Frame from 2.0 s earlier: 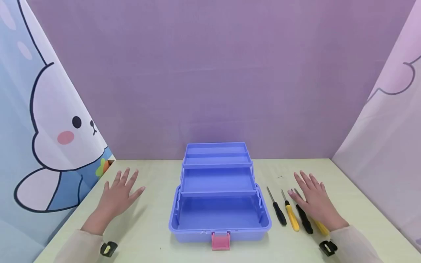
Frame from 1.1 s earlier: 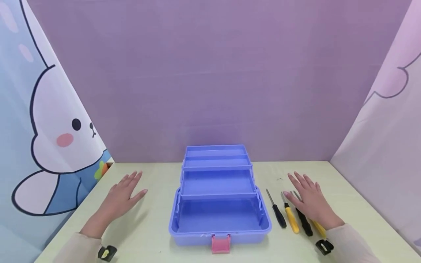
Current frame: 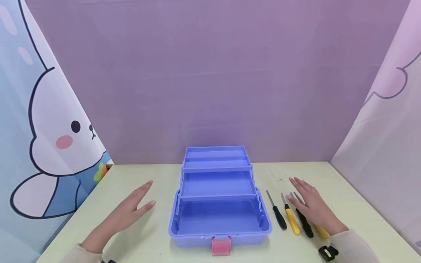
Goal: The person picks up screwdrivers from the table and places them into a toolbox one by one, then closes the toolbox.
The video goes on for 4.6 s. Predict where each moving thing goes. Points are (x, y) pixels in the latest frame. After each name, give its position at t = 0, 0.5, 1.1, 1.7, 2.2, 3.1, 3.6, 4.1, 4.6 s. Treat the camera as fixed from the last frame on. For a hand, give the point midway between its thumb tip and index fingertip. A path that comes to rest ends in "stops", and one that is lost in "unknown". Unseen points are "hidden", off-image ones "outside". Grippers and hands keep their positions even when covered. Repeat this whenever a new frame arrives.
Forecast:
left hand: (152, 192) (158, 194) (163, 200) (167, 202) (170, 207) (175, 217) stops
right hand: (288, 188) (288, 188) (291, 188) (296, 191) (304, 191) (314, 198) (319, 202) (321, 206) (318, 209)

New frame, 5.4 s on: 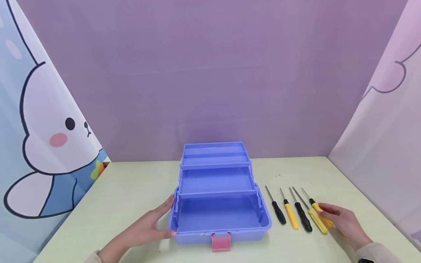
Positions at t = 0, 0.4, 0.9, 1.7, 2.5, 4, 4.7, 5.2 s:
short yellow screwdriver with black collar: (315, 205) (315, 205) (314, 205) (312, 204) (313, 192) (283, 181) (271, 178) (265, 177)
right hand: (316, 208) (317, 210) (316, 210) (317, 210) (318, 197) (289, 184) (278, 180) (271, 178)

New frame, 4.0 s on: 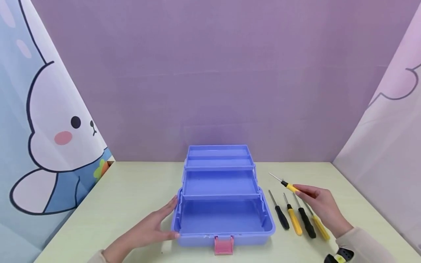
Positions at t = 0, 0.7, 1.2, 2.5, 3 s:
short yellow screwdriver with black collar: (288, 186) (277, 182) (271, 180) (255, 181) (249, 180)
right hand: (294, 189) (282, 184) (275, 181) (260, 181) (253, 181)

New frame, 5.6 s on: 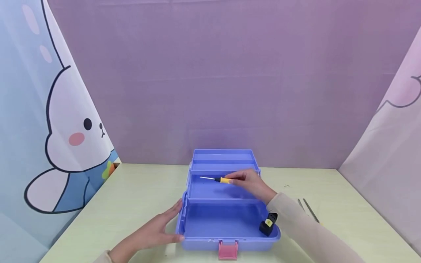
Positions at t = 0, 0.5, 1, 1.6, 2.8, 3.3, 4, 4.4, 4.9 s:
short yellow screwdriver with black collar: (222, 180) (218, 188) (219, 190) (220, 194) (221, 197) (220, 197) (220, 196) stops
right hand: (225, 180) (222, 188) (222, 191) (222, 193) (223, 196) (224, 197) (223, 195) (224, 190) (231, 182)

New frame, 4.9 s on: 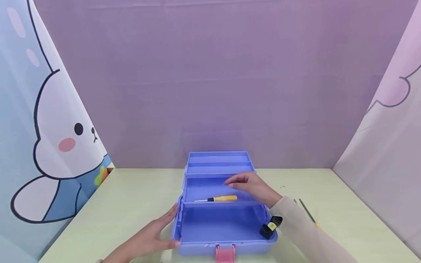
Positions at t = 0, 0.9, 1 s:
right hand: (226, 185) (262, 186) (265, 187)

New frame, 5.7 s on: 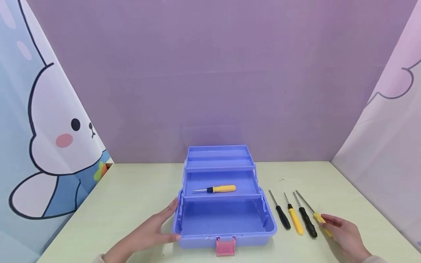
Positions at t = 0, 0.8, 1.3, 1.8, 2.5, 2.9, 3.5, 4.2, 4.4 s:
long all-yellow-handled screwdriver: (315, 215) (315, 210) (313, 205) (308, 201) (302, 196) (300, 191) (292, 187) (277, 184) (274, 185)
right hand: (320, 220) (319, 217) (315, 210) unknown

